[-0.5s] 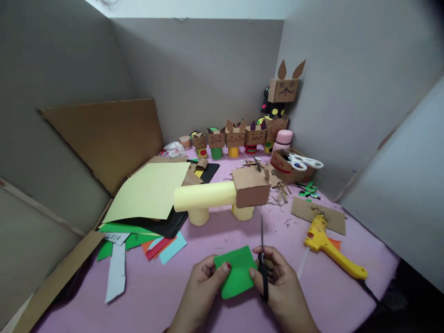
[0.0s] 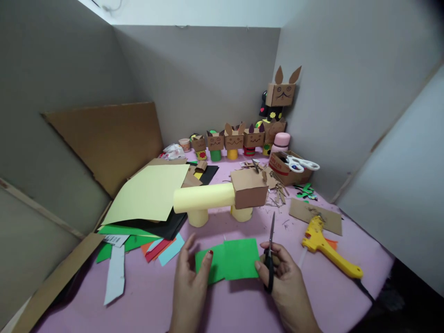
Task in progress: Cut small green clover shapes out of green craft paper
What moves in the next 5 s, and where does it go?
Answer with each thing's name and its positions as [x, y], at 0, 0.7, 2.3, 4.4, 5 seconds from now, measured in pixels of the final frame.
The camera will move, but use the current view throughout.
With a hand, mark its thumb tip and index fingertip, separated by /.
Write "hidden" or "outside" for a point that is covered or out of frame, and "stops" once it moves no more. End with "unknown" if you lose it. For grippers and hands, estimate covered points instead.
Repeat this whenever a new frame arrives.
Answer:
black-handled scissors: [270, 253] [264, 249] [250, 266] hidden [247, 279]
small green paper piece: [241, 259] [241, 265] [229, 276] [209, 252] [217, 253]
creased green paper piece: [210, 264] [204, 257] stops
left hand: [209, 252]/[202, 241] [234, 260]/[237, 265] [223, 255]/[221, 261] [207, 249]/[206, 261] [215, 251]/[213, 268]
right hand: [249, 263]/[261, 247] [256, 254]/[254, 248] [233, 285]/[244, 259] unknown

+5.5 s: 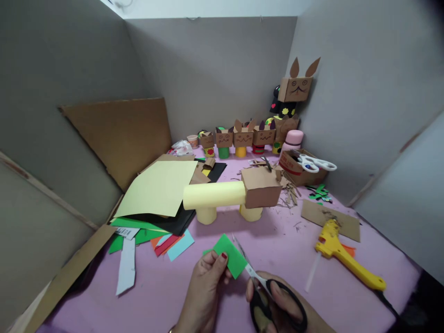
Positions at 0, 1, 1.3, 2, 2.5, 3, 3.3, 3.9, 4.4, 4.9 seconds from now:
black-handled scissors: [257, 278] [262, 279] [260, 281] [264, 256] [273, 249] stops
small green paper piece: [231, 256] [238, 263] [238, 263] [229, 251] [247, 268] [259, 268] [255, 263] [251, 267] [251, 272] [251, 273]
left hand: [228, 252]/[227, 271] [236, 259]/[235, 276] [237, 259]/[235, 277] [227, 250]/[227, 265] [242, 263]/[242, 250] [240, 277]/[258, 272] [245, 272]/[250, 277] [248, 267]/[241, 279] [250, 267]/[246, 281] [251, 266]/[248, 281]
right hand: [267, 280]/[246, 301] [267, 279]/[248, 293] [268, 283]/[250, 287] [266, 270]/[263, 260] [254, 261]/[256, 275] [259, 257]/[264, 277] [259, 265]/[261, 284] [258, 269]/[260, 296] [252, 271]/[257, 289] [254, 265]/[257, 283]

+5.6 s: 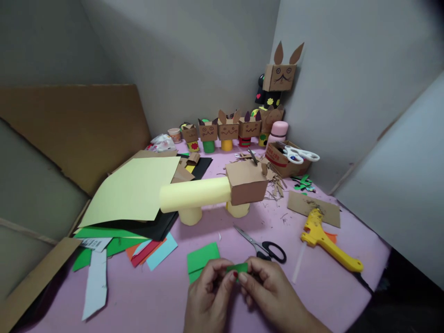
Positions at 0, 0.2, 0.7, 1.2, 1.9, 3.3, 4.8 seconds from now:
small green paper piece: [238, 268] [237, 268] [237, 270] [241, 276] [238, 288] [240, 279] [238, 296]
left hand: [235, 272]/[234, 272] [233, 271]/[228, 266] [223, 264]/[217, 256] [237, 274]/[237, 276] [237, 274]/[237, 269] [235, 272]/[238, 293] [235, 271]/[236, 282]
right hand: [237, 273]/[248, 289] [239, 272]/[251, 288] [243, 268]/[251, 287] [244, 264]/[247, 280] [239, 276]/[245, 293] [241, 269]/[244, 282] [237, 279]/[246, 297]

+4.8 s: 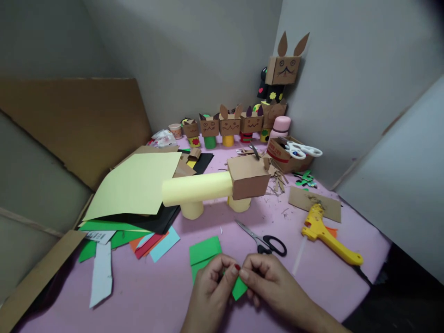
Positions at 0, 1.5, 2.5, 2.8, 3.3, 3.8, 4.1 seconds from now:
small green paper piece: [239, 287] [243, 271] [240, 272] [239, 268] stops
left hand: [236, 263]/[237, 274] [240, 273]/[242, 283] [236, 269]/[238, 281] [238, 271]/[241, 282] [237, 265]/[228, 269] [238, 262]/[238, 277] [236, 263]/[238, 282]
right hand: [238, 270]/[247, 288] [244, 269]/[248, 283] [244, 273]/[244, 289] [242, 267]/[244, 283] [239, 268]/[242, 278] [241, 265]/[246, 281] [243, 262]/[251, 284]

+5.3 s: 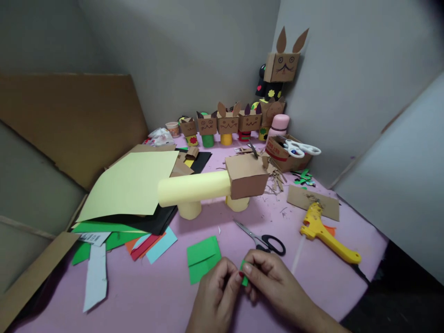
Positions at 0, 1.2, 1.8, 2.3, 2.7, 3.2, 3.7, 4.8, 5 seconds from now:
small green paper piece: [243, 275] [248, 272] [245, 268] [242, 271] [243, 272] [245, 267] [245, 265] [244, 261] [245, 259]
left hand: [241, 269]/[241, 290] [238, 285]/[250, 289] [241, 274]/[241, 282] [240, 277]/[237, 286] [238, 276]/[233, 286] [236, 265]/[238, 269] [241, 267]/[240, 288] [241, 262]/[238, 283] [241, 263]/[244, 280]
right hand: [241, 265]/[245, 281] [244, 268]/[248, 281] [245, 269]/[249, 289] [242, 270]/[247, 295] [242, 273]/[249, 295] [241, 270]/[246, 280] [242, 270]/[250, 280] [242, 257]/[246, 266] [244, 255]/[248, 265]

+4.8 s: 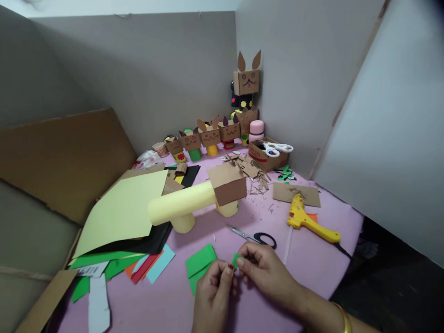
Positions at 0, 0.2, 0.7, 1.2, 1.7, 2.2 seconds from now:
right hand: [233, 259]/[240, 266] [235, 257]/[242, 265] [235, 258]/[242, 266] [237, 266]/[241, 275] [236, 255]/[239, 261] [238, 252]/[246, 273]

